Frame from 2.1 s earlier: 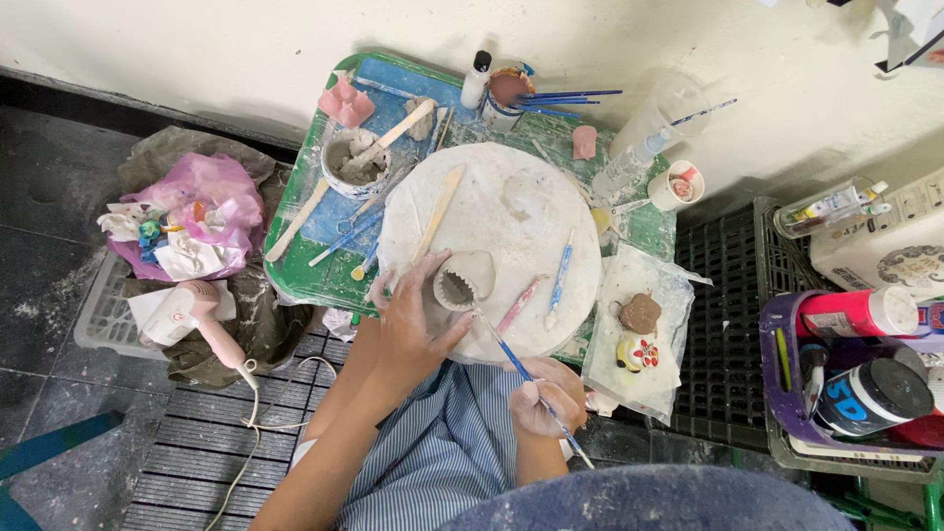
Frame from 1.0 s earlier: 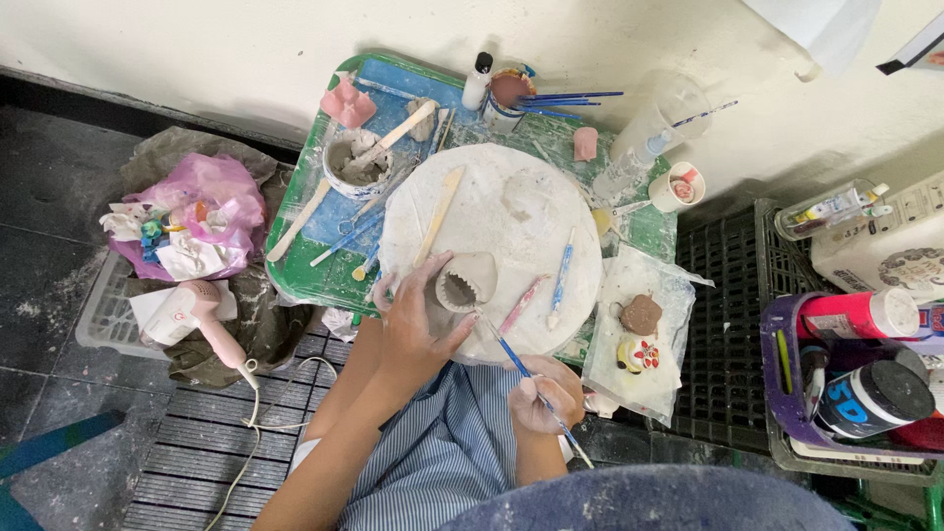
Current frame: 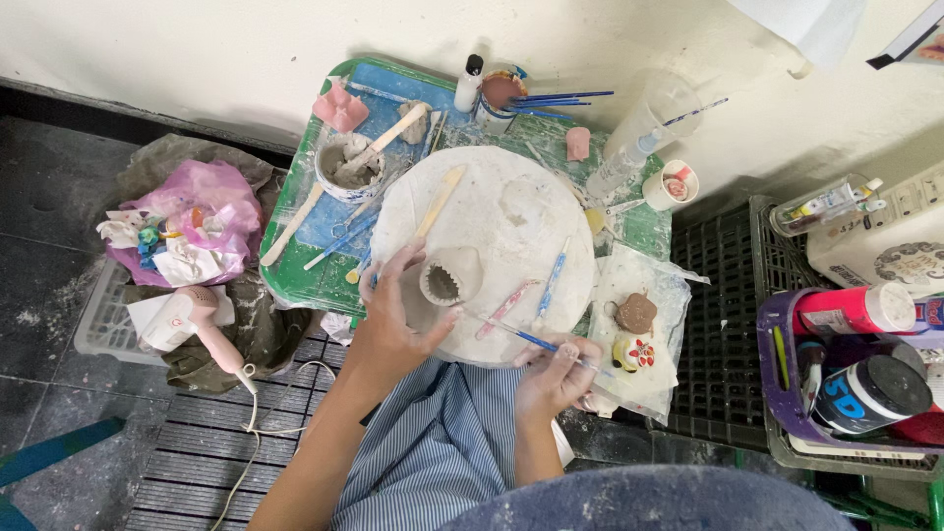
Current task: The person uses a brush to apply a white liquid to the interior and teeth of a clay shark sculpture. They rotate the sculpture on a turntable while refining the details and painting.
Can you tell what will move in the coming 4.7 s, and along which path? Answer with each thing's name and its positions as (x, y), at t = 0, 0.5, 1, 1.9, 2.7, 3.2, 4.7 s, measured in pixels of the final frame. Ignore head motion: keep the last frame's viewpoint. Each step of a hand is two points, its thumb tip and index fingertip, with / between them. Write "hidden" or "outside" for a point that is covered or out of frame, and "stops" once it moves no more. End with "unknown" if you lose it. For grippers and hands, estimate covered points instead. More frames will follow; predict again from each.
thin blue paintbrush: (540, 344) (538, 337) (541, 343) (536, 368) (535, 363) (530, 373) (526, 379)
right hand: (573, 348)/(571, 345) (568, 340)/(564, 337) (559, 344)/(559, 340) (540, 366)/(551, 363) (535, 360)/(546, 356) (521, 368)/(539, 366) (519, 376)/(538, 373)

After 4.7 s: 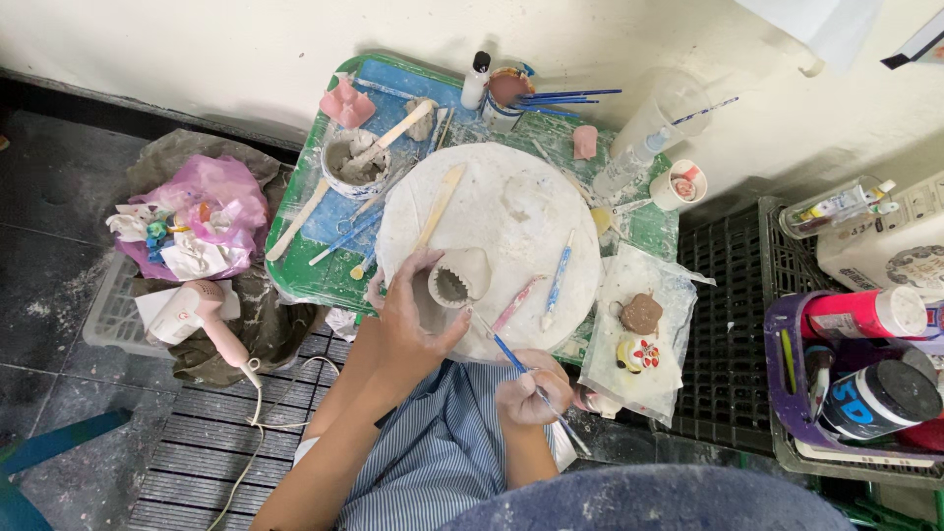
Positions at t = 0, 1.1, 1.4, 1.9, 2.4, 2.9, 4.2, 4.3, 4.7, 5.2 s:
thin blue paintbrush: (529, 378) (543, 363) (557, 345) (516, 280) stops
blue sculpting tool with white tips: (558, 280) (558, 280) (558, 280) (558, 280) (558, 280) (655, 334) (492, 363) (494, 363) (499, 363) (502, 360)
left hand: (468, 314)/(426, 252) (464, 316)/(424, 254) (454, 320)/(438, 286) (453, 309)/(442, 292) (456, 307)/(447, 291) stops
right hand: (523, 374)/(541, 372) (552, 362)/(561, 358) (574, 353)/(577, 348) (552, 313)/(551, 287) (559, 302)/(550, 278) (626, 304)/(623, 304) (484, 345)/(499, 345) stops

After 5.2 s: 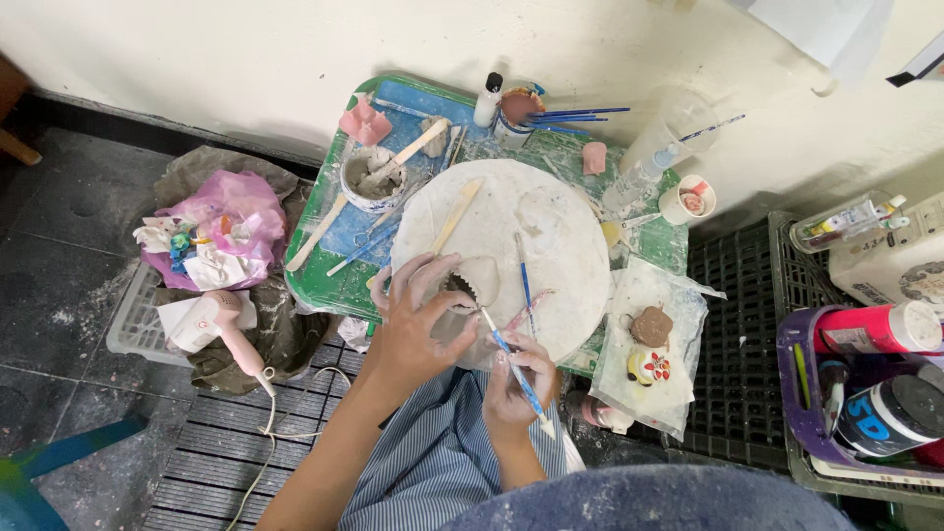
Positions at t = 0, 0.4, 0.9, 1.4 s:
blue sculpting tool with white tips: (515, 367) (523, 368) (526, 369) (534, 371)
left hand: (474, 326)/(465, 304) (476, 325)/(466, 308) (477, 327)/(463, 306) (432, 315)/(417, 301)

